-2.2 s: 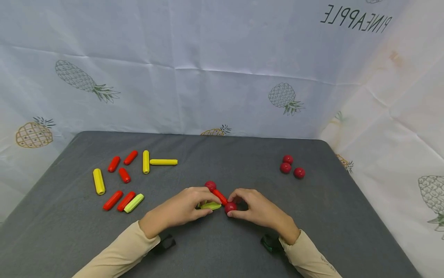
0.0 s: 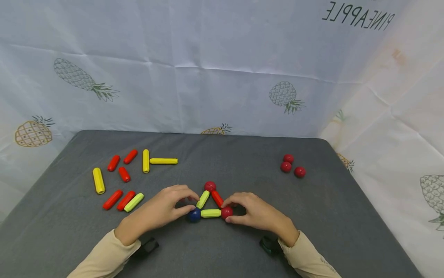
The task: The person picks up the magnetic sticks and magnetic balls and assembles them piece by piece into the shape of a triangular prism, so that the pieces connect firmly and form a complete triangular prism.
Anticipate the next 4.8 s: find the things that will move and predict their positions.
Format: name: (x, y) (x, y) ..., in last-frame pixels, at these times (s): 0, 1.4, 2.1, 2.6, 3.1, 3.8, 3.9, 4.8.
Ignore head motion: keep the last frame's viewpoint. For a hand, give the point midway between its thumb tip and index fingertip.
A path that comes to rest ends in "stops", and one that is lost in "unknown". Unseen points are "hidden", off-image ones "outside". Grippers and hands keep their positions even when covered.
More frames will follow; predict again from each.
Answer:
light green magnetic stick: (134, 202) hidden (134, 203) (153, 204) (160, 202) (182, 199) (185, 199) (203, 201)
left hand: (195, 208) (162, 198) (145, 201) (161, 203) (164, 207) (185, 202) (189, 201) (208, 204)

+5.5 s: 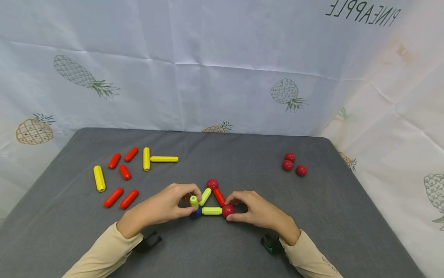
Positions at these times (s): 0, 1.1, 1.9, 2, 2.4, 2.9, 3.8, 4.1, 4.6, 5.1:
red magnetic stick: (129, 199) (129, 199) (129, 199) (129, 199) (131, 197) (131, 199) (144, 201) (150, 201) (161, 201) (172, 207)
left hand: (196, 209) (162, 201) (141, 198) (139, 198) (134, 198) (135, 202) (148, 204) (154, 203) (165, 205) (176, 211)

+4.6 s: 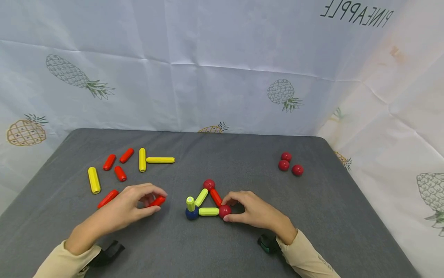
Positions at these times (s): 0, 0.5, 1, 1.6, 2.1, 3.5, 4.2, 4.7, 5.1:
red magnetic stick: (157, 202) (168, 208) (178, 221) (194, 229) (210, 224) (228, 204) (230, 201) stops
left hand: (161, 206) (172, 212) (183, 226) (200, 235) (213, 231) (231, 208) (203, 198) (202, 209) (205, 208)
right hand: (222, 216) (222, 216) (222, 216) (223, 216) (223, 215) (223, 215) (227, 211) (228, 209) (241, 197)

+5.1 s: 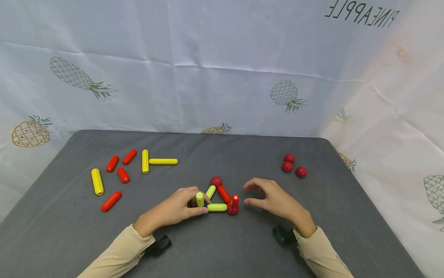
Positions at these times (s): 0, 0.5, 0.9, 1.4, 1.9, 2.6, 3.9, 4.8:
red magnetic ball: (301, 172) (301, 172) (301, 172) (301, 172) (301, 172) (300, 173) (291, 174) (271, 177)
right hand: (245, 199) (261, 185) (272, 179) (283, 175) (294, 172) (296, 177) (290, 174) (269, 179)

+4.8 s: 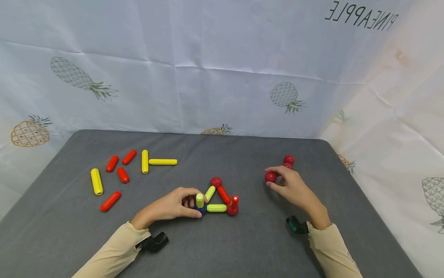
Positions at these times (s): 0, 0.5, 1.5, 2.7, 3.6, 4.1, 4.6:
red magnetic ball: (271, 178) (254, 179) (237, 180) (209, 188) (200, 191) stops
right hand: (269, 180) (251, 182) (233, 184) (204, 193) (196, 196) (208, 187) (225, 174)

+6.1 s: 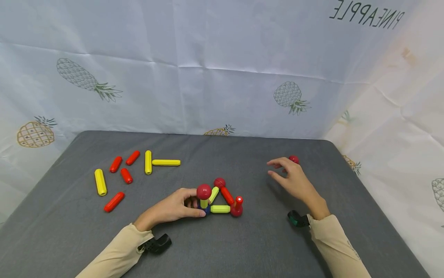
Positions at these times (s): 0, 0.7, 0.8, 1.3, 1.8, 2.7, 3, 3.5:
red magnetic ball: (290, 168) (290, 168) (290, 168) (290, 168) (291, 169) (280, 171) (274, 172) (264, 174)
right hand: (270, 170) (283, 169) (286, 169) (290, 171) (292, 173) (279, 173) (273, 174) (262, 177)

